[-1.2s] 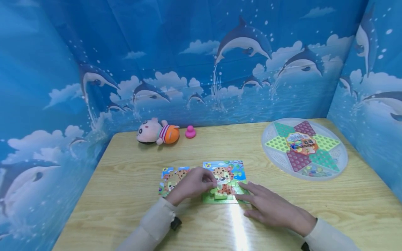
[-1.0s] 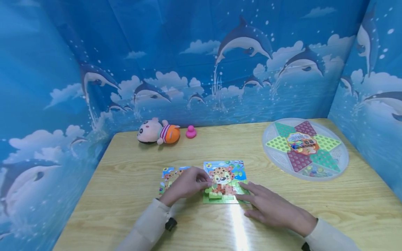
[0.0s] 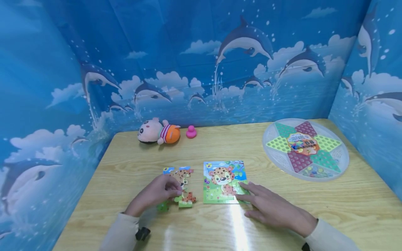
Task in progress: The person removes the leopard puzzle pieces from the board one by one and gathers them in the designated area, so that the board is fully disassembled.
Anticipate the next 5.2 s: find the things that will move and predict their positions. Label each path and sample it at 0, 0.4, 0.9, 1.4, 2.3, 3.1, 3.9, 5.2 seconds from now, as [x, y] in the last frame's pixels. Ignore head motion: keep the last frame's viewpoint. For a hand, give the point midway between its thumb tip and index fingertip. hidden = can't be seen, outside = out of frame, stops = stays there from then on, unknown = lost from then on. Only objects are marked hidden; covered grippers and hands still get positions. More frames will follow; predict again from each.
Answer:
blue sky corner puzzle piece: [237, 167] [237, 167] [237, 167] [237, 167] [237, 167] [241, 169] [240, 169] [199, 171]
left hand: [181, 193] [177, 198] [177, 194] [192, 186] [232, 176] [235, 175] [233, 173] [195, 173]

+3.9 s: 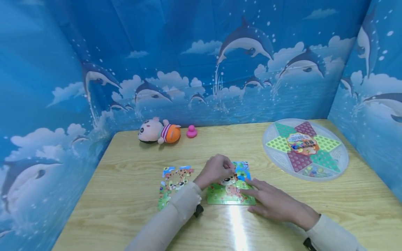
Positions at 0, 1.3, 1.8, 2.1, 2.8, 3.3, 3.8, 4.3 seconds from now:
blue sky corner puzzle piece: [241, 168] [200, 170] stops
left hand: [234, 172] [196, 172] [194, 172] [197, 172] [224, 180] [233, 183] stops

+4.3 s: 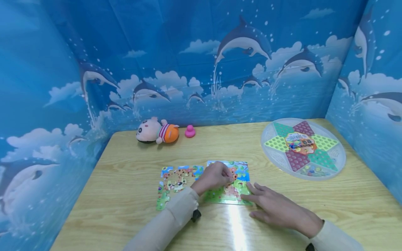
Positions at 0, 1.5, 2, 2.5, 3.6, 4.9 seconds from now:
blue and green edge puzzle piece: [240, 178] [202, 182] [196, 183] stops
left hand: [231, 182] [192, 184] [188, 186] [189, 185] [234, 191] [236, 192]

